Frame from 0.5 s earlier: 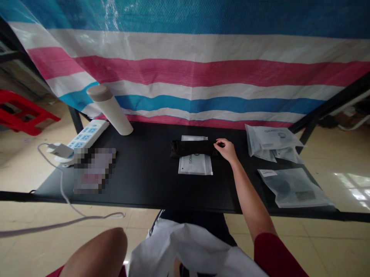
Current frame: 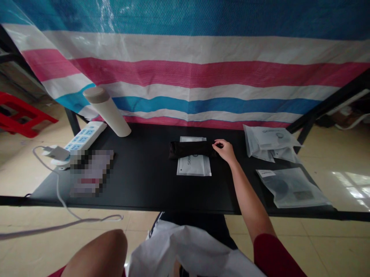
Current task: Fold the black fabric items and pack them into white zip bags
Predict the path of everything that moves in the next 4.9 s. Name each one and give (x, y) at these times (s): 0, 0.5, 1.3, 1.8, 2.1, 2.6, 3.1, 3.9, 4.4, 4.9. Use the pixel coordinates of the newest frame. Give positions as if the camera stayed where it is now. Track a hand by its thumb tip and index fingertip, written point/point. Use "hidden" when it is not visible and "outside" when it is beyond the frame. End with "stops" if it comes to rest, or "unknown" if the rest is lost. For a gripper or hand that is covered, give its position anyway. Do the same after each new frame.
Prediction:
black fabric item: (192, 149) (192, 148) (194, 145) (200, 146) (196, 145) (194, 146) (204, 145) (200, 149) (206, 145) (203, 153)
white zip bag with logo: (194, 162) (194, 162) (194, 162) (194, 162) (192, 155) (187, 140) (187, 140) (187, 140) (186, 133) (199, 127)
right hand: (214, 145)/(214, 146) (213, 146)/(213, 146) (192, 158)/(185, 155) (207, 150)/(202, 143) (203, 154)/(197, 148) (205, 149)/(200, 149) (202, 150)/(205, 143) (200, 156)/(203, 146) (210, 146)/(211, 140) (206, 150)/(201, 146)

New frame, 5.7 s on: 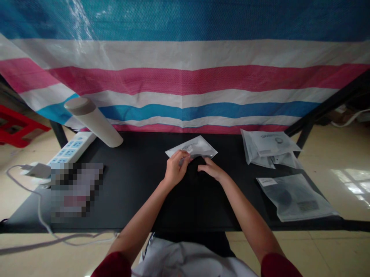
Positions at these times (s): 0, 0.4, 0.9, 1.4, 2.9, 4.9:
black fabric item: (197, 165) (203, 162) hidden hidden hidden hidden
white zip bag with logo: (192, 149) (193, 151) (191, 155) (190, 151) (209, 166) (271, 146)
left hand: (189, 158)/(190, 159) (195, 165)/(198, 164) (204, 182)/(205, 168) (197, 168)/(200, 165) (218, 191)/(220, 193) (217, 194)/(212, 197)
right hand: (197, 168)/(191, 163) (204, 150)/(202, 149) (206, 154)/(204, 154) (197, 164)/(200, 160) (219, 145)/(224, 145) (281, 144)/(279, 146)

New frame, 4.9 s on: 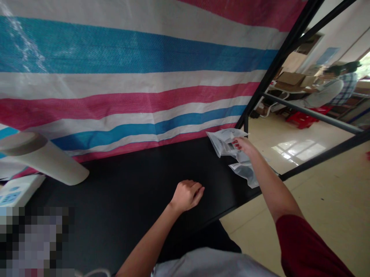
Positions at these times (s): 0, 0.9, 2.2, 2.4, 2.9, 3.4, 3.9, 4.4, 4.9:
white zip bag with logo: hidden (183, 192) (168, 182) (164, 181) (179, 186) (180, 184) (184, 163) (176, 172) (178, 175)
black fabric item: hidden hidden hidden hidden hidden hidden (190, 153) (182, 159) (187, 157)
left hand: (203, 188)/(200, 194) (147, 159)/(154, 165) (154, 160)/(154, 164) (148, 161)/(148, 164) (166, 160)/(167, 162) (169, 159)/(170, 158) (180, 172)/(172, 161) (179, 172)/(169, 158) (179, 168)/(175, 160)
right hand: (234, 137)/(234, 138) (191, 171)/(196, 177) (181, 171)/(182, 177) (185, 175)/(184, 178) (179, 172)/(180, 175) (178, 179)/(182, 179) (186, 156)/(186, 160) (183, 160)/(181, 162) (191, 151)/(189, 152)

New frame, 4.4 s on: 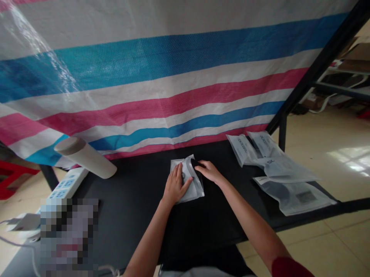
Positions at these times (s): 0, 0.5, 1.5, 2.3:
white zip bag with logo: (187, 179) (189, 183) (191, 192) (191, 192)
black fabric item: (196, 165) (201, 163) (183, 166) (184, 161)
left hand: (191, 178)/(182, 162) (192, 174)/(188, 165) (171, 172)/(164, 164) (169, 176)/(166, 165)
right hand: (196, 167)/(195, 168) (206, 157)/(204, 158) (199, 162)/(199, 163) (206, 162)/(202, 162)

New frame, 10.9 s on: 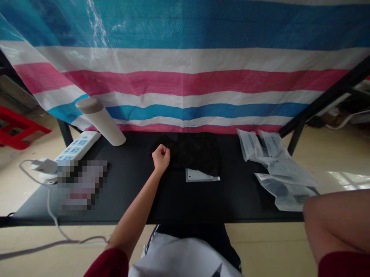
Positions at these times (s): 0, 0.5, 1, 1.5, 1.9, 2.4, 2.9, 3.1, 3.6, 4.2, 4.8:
black fabric item: (190, 153) (190, 153) (185, 153) (194, 152) (199, 152) (196, 152) (195, 150) (193, 152) (193, 153) (192, 155) (197, 161)
left hand: (168, 151)/(165, 156) (168, 151)/(165, 156) (159, 150)/(149, 150) (184, 145)/(182, 141) (186, 159)/(189, 158) (173, 171)/(179, 157) (177, 154)/(176, 157) (174, 157)/(173, 153) (175, 158)/(172, 152) (176, 159)/(178, 150) (178, 163)/(178, 164)

